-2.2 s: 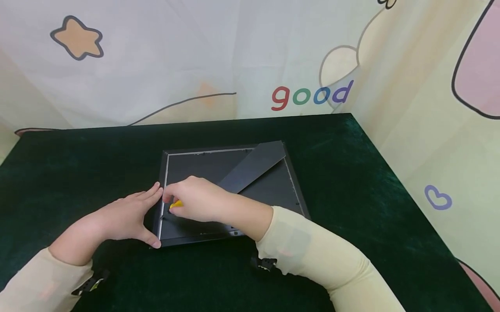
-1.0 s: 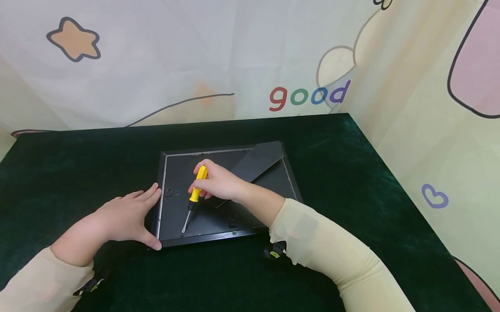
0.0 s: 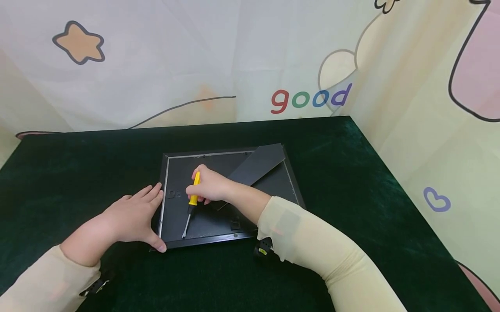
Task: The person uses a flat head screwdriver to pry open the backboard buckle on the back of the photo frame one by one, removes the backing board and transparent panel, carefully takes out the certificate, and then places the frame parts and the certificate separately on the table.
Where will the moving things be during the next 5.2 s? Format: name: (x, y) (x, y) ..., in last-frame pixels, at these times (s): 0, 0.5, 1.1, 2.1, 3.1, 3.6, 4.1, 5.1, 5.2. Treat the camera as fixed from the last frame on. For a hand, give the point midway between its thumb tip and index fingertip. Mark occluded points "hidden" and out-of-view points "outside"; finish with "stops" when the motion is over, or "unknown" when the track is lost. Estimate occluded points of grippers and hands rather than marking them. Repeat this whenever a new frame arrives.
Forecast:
yellow-handled flat head screwdriver: (192, 204) (189, 204) (187, 206) (187, 208) (179, 203) (175, 213) (182, 210) (214, 197) (218, 196)
right hand: (198, 183) (192, 184) (189, 189) (188, 201) (180, 193) (179, 207) (184, 207) (219, 180) (224, 178)

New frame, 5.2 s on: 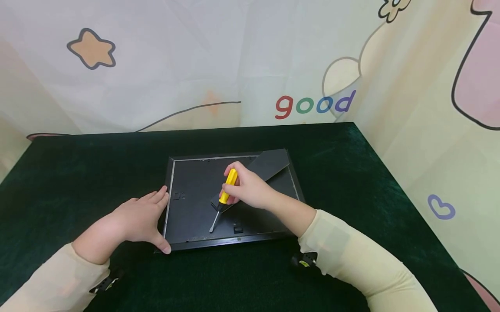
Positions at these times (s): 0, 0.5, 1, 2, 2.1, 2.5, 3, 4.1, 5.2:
yellow-handled flat head screwdriver: (223, 199) (235, 195) (245, 194) (266, 194) (269, 195) (274, 196) stops
right hand: (229, 181) (240, 177) (247, 175) (264, 176) (267, 175) (270, 178) (271, 180) (272, 179) (267, 180)

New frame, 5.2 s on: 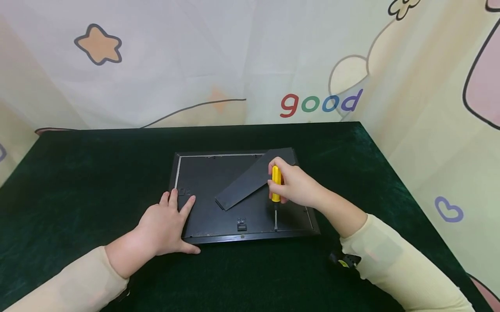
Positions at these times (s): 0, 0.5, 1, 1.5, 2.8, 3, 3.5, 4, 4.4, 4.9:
yellow-handled flat head screwdriver: (276, 198) (279, 198) (280, 204) (285, 214) (298, 189) (302, 188) (295, 190) (274, 200) (266, 202) (275, 196)
right hand: (272, 179) (276, 180) (277, 192) (282, 208) (298, 173) (299, 176) (288, 188) (272, 204) (267, 204) (273, 199)

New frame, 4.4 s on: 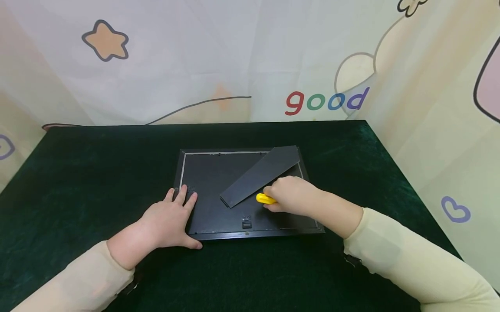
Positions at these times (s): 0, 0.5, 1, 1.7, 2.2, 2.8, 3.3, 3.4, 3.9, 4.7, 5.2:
yellow-handled flat head screwdriver: (270, 200) (279, 193) (292, 188) (312, 185) (321, 185) (325, 185) (323, 188) (323, 187) (311, 181) (310, 155) (281, 153)
right hand: (271, 202) (277, 197) (288, 191) (307, 182) (313, 180) (317, 179) (316, 182) (315, 181) (305, 178) (303, 151) (278, 154)

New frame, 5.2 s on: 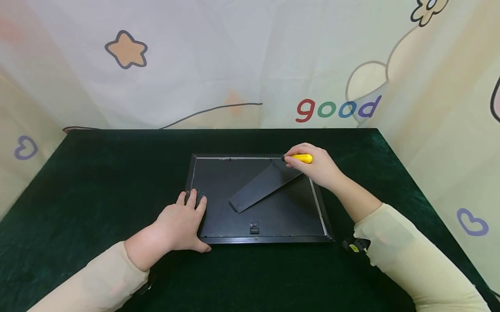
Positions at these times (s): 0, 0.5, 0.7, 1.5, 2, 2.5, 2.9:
yellow-handled flat head screwdriver: (291, 159) (284, 168) (283, 169) (279, 175) (279, 171) (281, 156) (284, 148)
right hand: (289, 160) (284, 169) (283, 170) (279, 175) (279, 170) (280, 158) (284, 151)

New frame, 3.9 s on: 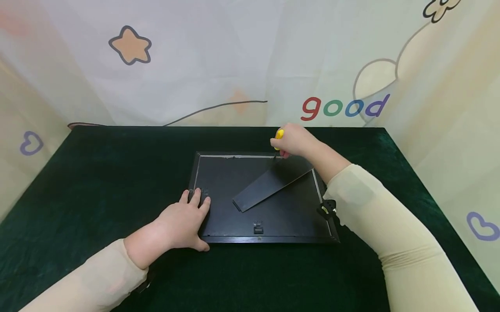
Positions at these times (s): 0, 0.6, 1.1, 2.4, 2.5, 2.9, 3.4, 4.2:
yellow-handled flat head screwdriver: (277, 145) (281, 136) (282, 141) (244, 169) (244, 171) (239, 166) (238, 166) (237, 161)
right hand: (279, 146) (282, 135) (280, 135) (247, 172) (246, 173) (248, 175) (249, 175) (245, 168)

